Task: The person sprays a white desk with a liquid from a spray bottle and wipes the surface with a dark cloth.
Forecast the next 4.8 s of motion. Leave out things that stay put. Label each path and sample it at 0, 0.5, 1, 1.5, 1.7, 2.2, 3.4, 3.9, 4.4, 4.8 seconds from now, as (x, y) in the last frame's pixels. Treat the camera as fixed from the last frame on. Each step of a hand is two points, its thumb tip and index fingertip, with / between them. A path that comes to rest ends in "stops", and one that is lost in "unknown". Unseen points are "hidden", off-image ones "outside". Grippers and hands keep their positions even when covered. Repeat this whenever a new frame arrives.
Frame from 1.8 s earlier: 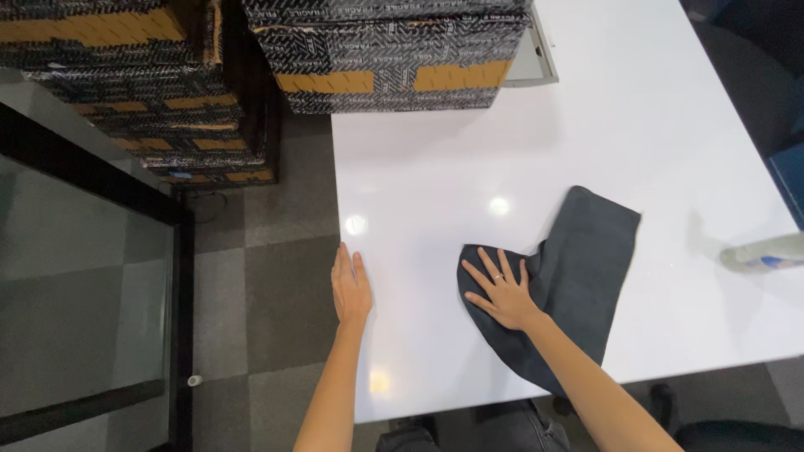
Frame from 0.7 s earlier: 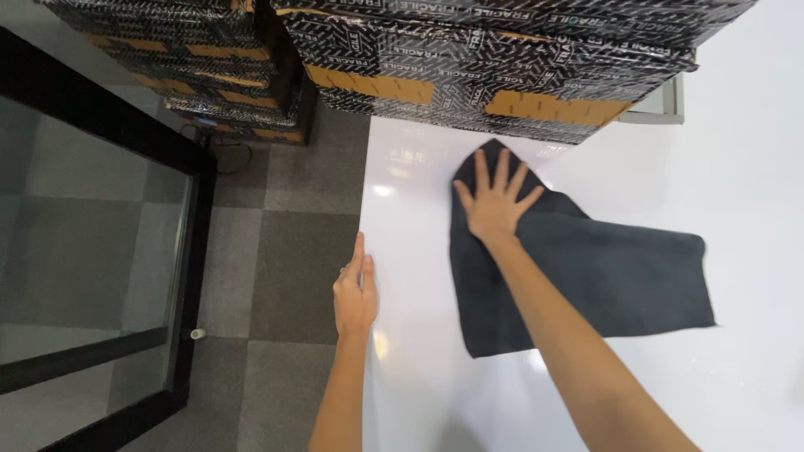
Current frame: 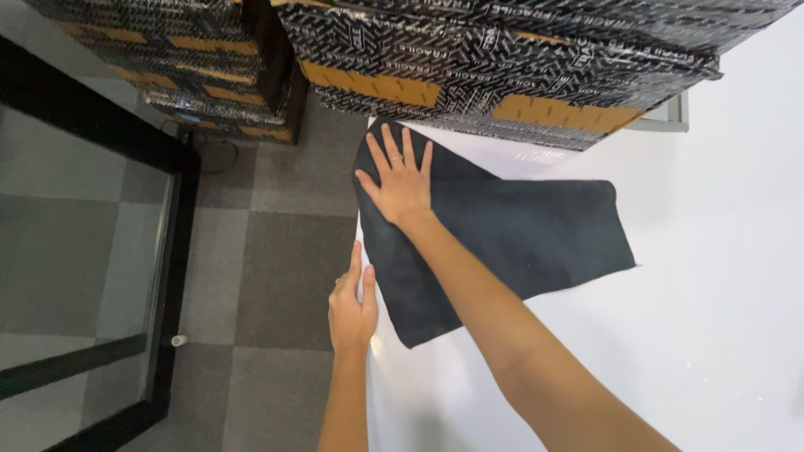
dark grey cloth: (484, 239) (589, 260) (557, 303) (505, 330) (549, 333) (629, 398) outside outside outside (503, 419)
left hand: (370, 269)/(357, 244) (372, 266)/(357, 242) (376, 269)/(355, 241) (376, 271)/(336, 241) (377, 270)/(350, 241) (341, 291)/(351, 258) (302, 395)/(344, 356) (286, 418)/(337, 373) (291, 413)/(329, 384) (308, 407)/(331, 384)
right hand: (359, 175)/(372, 134) (491, 183)/(512, 148) (452, 223)/(477, 192) (365, 302)/(361, 262) (424, 320)/(421, 279) (529, 321)/(555, 292) outside outside outside/(369, 425) (351, 377)/(348, 334)

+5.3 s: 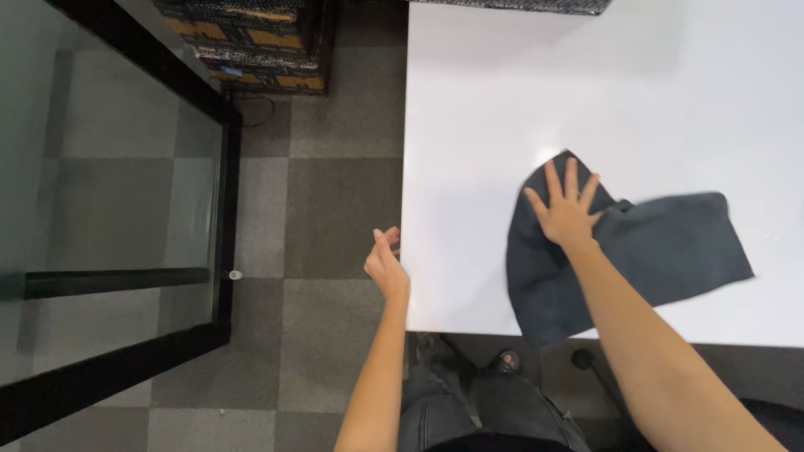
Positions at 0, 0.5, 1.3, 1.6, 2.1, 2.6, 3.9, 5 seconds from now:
dark grey cloth: (609, 251) (600, 291) (575, 278) (546, 283) (491, 276) (462, 223) (442, 218) (442, 218)
clear spray bottle with blue trigger: outside outside outside outside outside outside outside (735, 124)
left hand: (377, 232)/(393, 229) (323, 278)/(355, 266) (540, 296)/(517, 274) (552, 265)/(508, 247) (561, 229)/(519, 184) (558, 188)/(543, 131) outside (630, 153)/(597, 87)
right hand: (525, 195)/(547, 163) (465, 291)/(475, 251) (556, 298)/(576, 250) (635, 330)/(649, 298) (606, 311)/(617, 285) (563, 278)/(564, 264) outside (802, 62)/(794, 58)

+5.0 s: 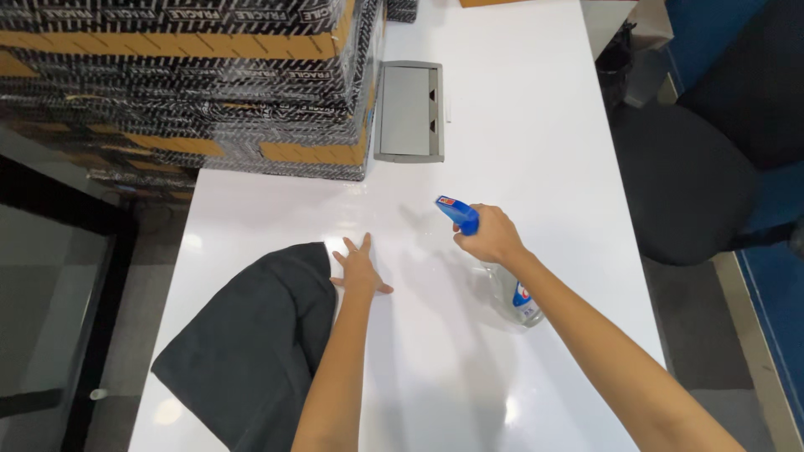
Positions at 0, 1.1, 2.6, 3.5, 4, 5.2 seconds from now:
clear spray bottle with blue trigger: (499, 266) (565, 270) (609, 353) (628, 397) (706, 442) outside
left hand: (394, 293)/(367, 235) (388, 290)/(361, 234) (411, 284)/(382, 258) (420, 309)/(413, 293) (471, 323)/(458, 305) (544, 391)/(530, 358)
right hand: (462, 238)/(463, 233) (540, 218)/(539, 214) (580, 302)/(579, 296) (588, 363)/(578, 348) (673, 396)/(655, 355) outside/(659, 442)

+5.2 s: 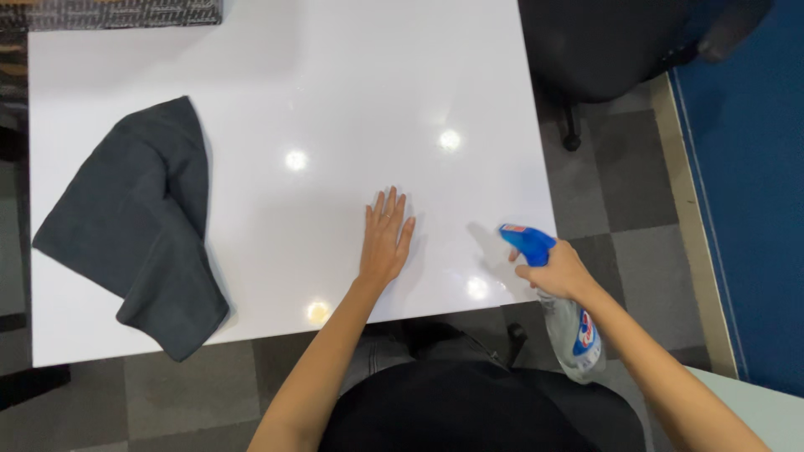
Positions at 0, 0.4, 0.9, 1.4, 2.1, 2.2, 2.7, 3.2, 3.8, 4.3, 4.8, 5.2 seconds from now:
dark grey cloth: (141, 223) (141, 223) (141, 223) (141, 223) (141, 223) (141, 223) (141, 223) (126, 225) (91, 251) (113, 217) (542, 169) (416, 160)
clear spray bottle with blue trigger: (563, 308) (582, 334) (587, 331) (415, 215) (99, 57) (84, 42) (109, 15) (101, 10) stops
left hand: (411, 221)/(401, 196) (442, 234)/(436, 208) (451, 246)/(444, 218) (377, 224)/(379, 157) (96, 64)/outside (82, 51)/outside (107, 26)/outside (119, 186)/(74, 178) (73, 219)/(66, 224) (132, 128)/(134, 119) (208, 101)/(210, 89) (245, 111)/(232, 96)
right hand: (518, 271)/(509, 250) (536, 288)/(526, 254) (534, 294)/(520, 271) (384, 215)/(363, 183) (78, 56)/(75, 19) (61, 39)/(60, 2) outside (126, 58)/outside (131, 237)/(105, 197) (202, 112)/(206, 108) (648, 52)/(621, 52) (340, 116)/(366, 90)

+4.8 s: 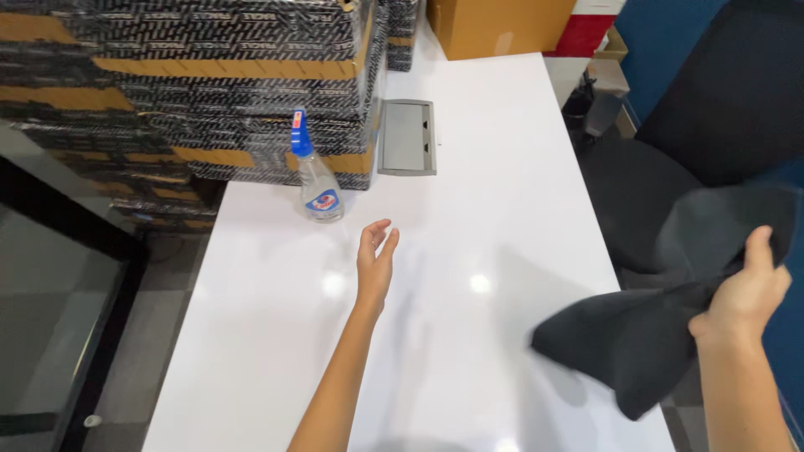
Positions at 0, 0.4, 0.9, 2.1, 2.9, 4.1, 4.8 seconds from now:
dark grey cloth: (672, 301) (548, 286) (529, 286) (522, 238) (473, 230) (600, 247) (539, 259)
left hand: (395, 233)/(390, 224) (392, 238)/(380, 227) (387, 225)/(380, 211) (389, 221)/(371, 202) (391, 223)/(377, 207) stops
right hand: (767, 226)/(735, 221) (476, 247)/(492, 229) (447, 271)/(438, 245) (462, 204)/(463, 178) (399, 221)/(394, 192) (567, 209)/(575, 186) (477, 228)/(493, 203)

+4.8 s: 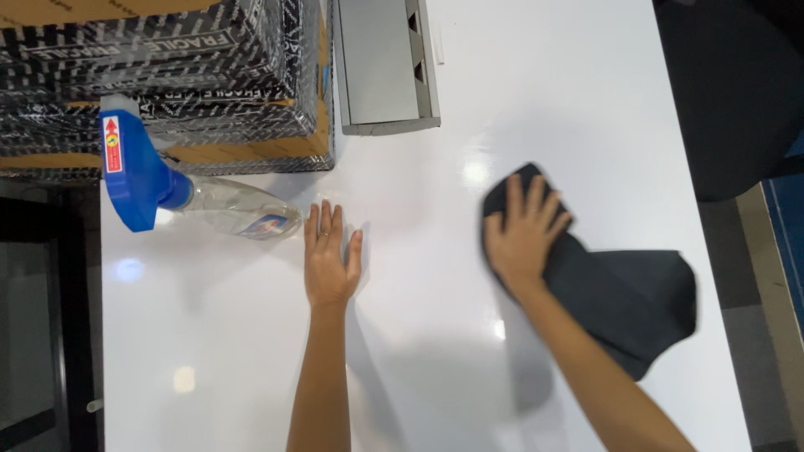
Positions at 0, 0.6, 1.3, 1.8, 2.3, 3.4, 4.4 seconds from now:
dark grey cloth: (588, 279) (507, 325) (701, 321) (578, 423) (475, 399) (474, 413) (724, 412)
left hand: (356, 232)/(337, 208) (348, 233)/(338, 211) (328, 233)/(331, 216) (315, 340)/(304, 311) (306, 344)/(304, 314) (304, 346)/(301, 319) outside/(322, 449)
right hand: (492, 216)/(516, 177) (375, 319)/(363, 281) (642, 261)/(667, 226) (464, 374)/(474, 330) (358, 368)/(336, 324) (338, 398)/(320, 356) (664, 373)/(673, 330)

